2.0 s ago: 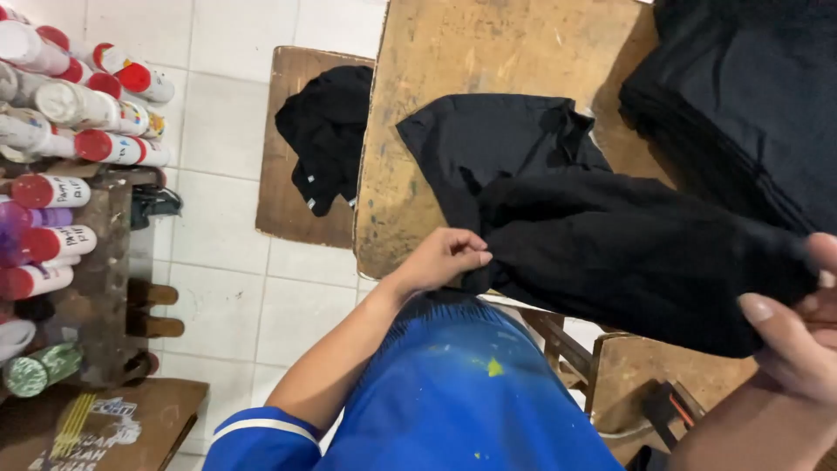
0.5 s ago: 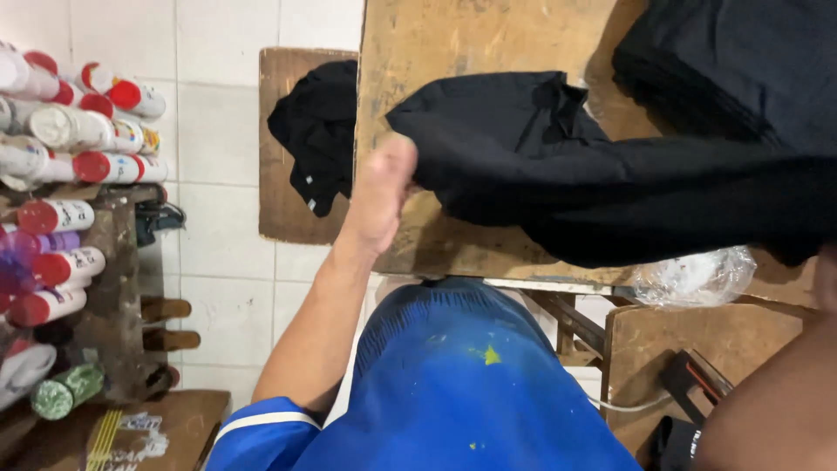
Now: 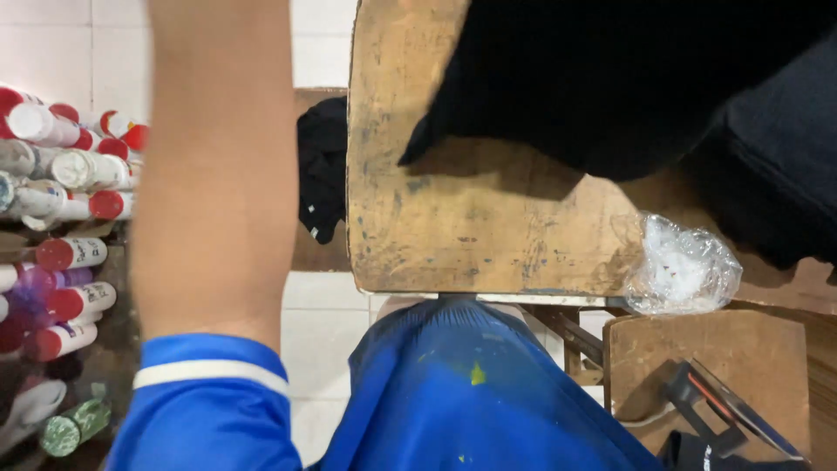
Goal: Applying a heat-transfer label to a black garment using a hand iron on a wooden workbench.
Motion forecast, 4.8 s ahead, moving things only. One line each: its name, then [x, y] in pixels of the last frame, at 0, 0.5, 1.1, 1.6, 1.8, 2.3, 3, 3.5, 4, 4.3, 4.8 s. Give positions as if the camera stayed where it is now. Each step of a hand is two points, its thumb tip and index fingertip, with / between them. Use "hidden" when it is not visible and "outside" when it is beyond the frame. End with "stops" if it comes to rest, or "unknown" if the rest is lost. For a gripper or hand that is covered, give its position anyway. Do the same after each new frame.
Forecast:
black T-shirt: [602, 79] [561, 118] [541, 164] [527, 148] [522, 137] [525, 137] [522, 145] [520, 145] [530, 165] [533, 175] [526, 191]
left hand: [403, 29]/outside [323, 134]/[329, 132] [397, 264]/[395, 261] [403, 214]/[398, 217] [401, 216]/[395, 217] [403, 209]/[393, 196] [396, 192]/[391, 181] [404, 222]/[386, 195] [453, 230]/[447, 189] [458, 248]/[459, 202] [466, 299]/[486, 252]

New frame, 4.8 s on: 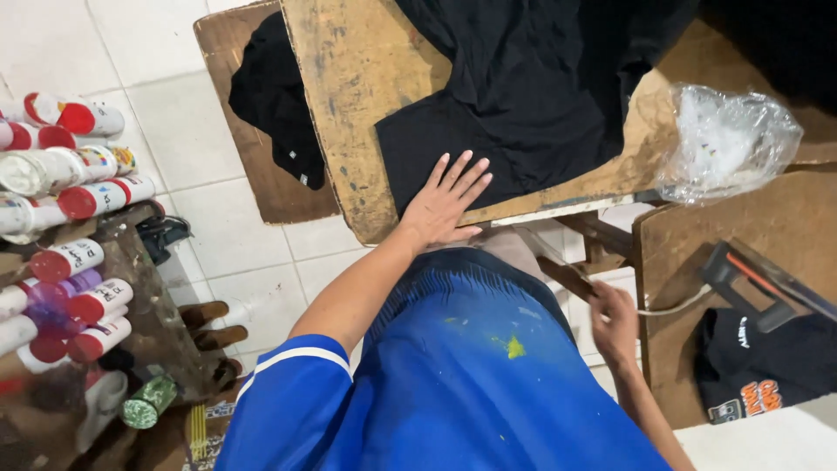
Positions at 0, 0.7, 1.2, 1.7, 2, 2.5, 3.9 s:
electric hand iron: [758, 285] [755, 286] [725, 250] [452, 210] [434, 198] [453, 203] [815, 320]
left hand: [479, 232]/[492, 176] [450, 240]/[468, 193] [443, 243]/[456, 204] [400, 221]/[366, 188] [397, 222]/[365, 188] [397, 218]/[365, 186] [415, 230]/[396, 216]
right hand: [593, 298]/[595, 280] [736, 289]/[752, 305] [727, 243]/[724, 258] [433, 217]/[459, 210] [423, 216]/[454, 208] [440, 224]/[473, 221] [805, 334]/[790, 318]

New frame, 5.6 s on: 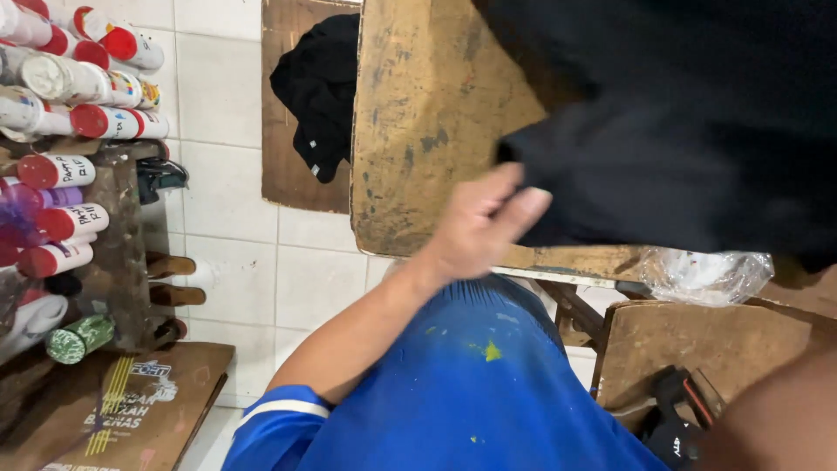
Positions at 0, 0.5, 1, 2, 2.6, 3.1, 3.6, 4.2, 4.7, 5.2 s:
black T-shirt: [680, 137] [633, 131] [596, 111] [591, 117] stops
left hand: [542, 197]/[517, 216] [437, 181]/[452, 151] [417, 175]/[402, 161] [463, 221]/[457, 178] [446, 238]/[438, 192] [425, 268]/[418, 222] [463, 229]/[454, 176] [473, 235]/[463, 179] [476, 234]/[461, 181] [470, 228]/[462, 172]

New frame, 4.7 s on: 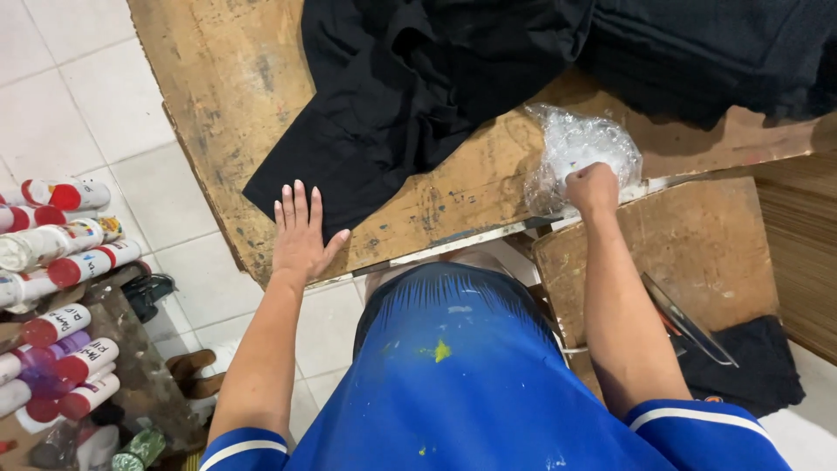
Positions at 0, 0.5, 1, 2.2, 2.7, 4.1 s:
heat-transfer label with white lettering: hidden [573, 210] [366, 262] [354, 228] [351, 223] [308, 191]
left hand: [350, 234]/[316, 192] [334, 233]/[302, 186] [356, 259]/[357, 254] [347, 231]/[352, 235] [349, 229]/[350, 225] [317, 212]/[270, 191]
right hand: [575, 182]/[573, 185] [566, 209]/[572, 217] [374, 259]/[372, 256] [618, 175]/[613, 199] [354, 226]/[361, 222] [314, 191]/[316, 187]

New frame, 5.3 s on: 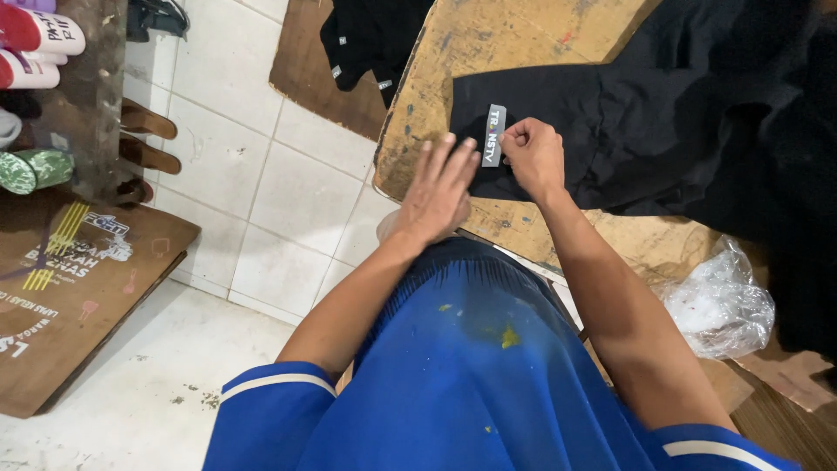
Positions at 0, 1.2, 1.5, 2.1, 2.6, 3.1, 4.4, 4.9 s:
left hand: [466, 193]/[478, 153] [478, 198]/[490, 160] [465, 193]/[470, 156] [476, 182]/[484, 145] [477, 174]/[497, 138] [472, 177]/[497, 142] [465, 165]/[495, 150] [467, 178]/[493, 155]
right hand: [504, 141]/[504, 143] [512, 184]/[501, 146] [508, 186]/[500, 145] [508, 187]/[501, 147] [510, 184]/[500, 148] [507, 190]/[499, 149] [509, 194]/[498, 161] [541, 306]/[550, 283]

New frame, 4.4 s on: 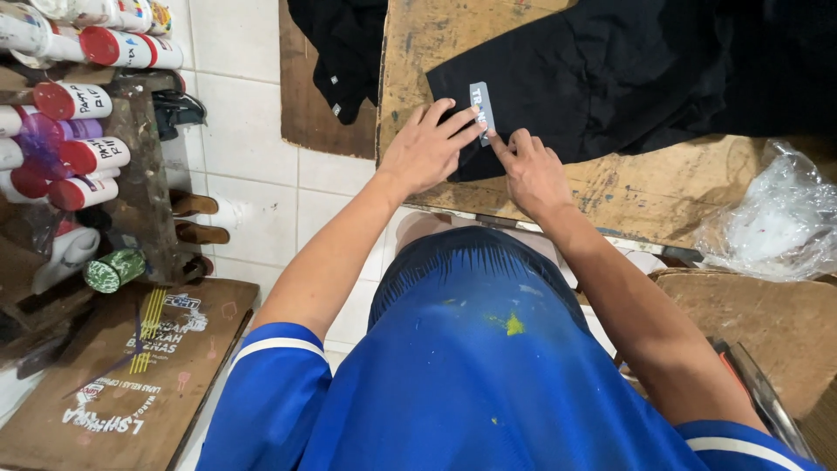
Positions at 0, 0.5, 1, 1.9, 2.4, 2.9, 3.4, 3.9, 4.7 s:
electric hand iron: [758, 392] [758, 392] [743, 396] [578, 217] [519, 174] [523, 167] [519, 135] [503, 115] [497, 117]
left hand: [457, 149]/[481, 125] [464, 162]/[482, 131] [469, 167]/[485, 131] [461, 165]/[479, 132] [459, 162]/[479, 129] [458, 160]/[480, 126] [458, 162]/[480, 127] [460, 161]/[481, 124] [460, 165]/[461, 134]
right hand: [513, 165]/[492, 136] [578, 268]/[581, 242] [704, 393]/[716, 418] [577, 218]/[607, 223] [523, 184]/[556, 184] [516, 180]/[551, 180] [529, 140]/[565, 143] [515, 127]/[554, 126] [503, 127]/[543, 125]

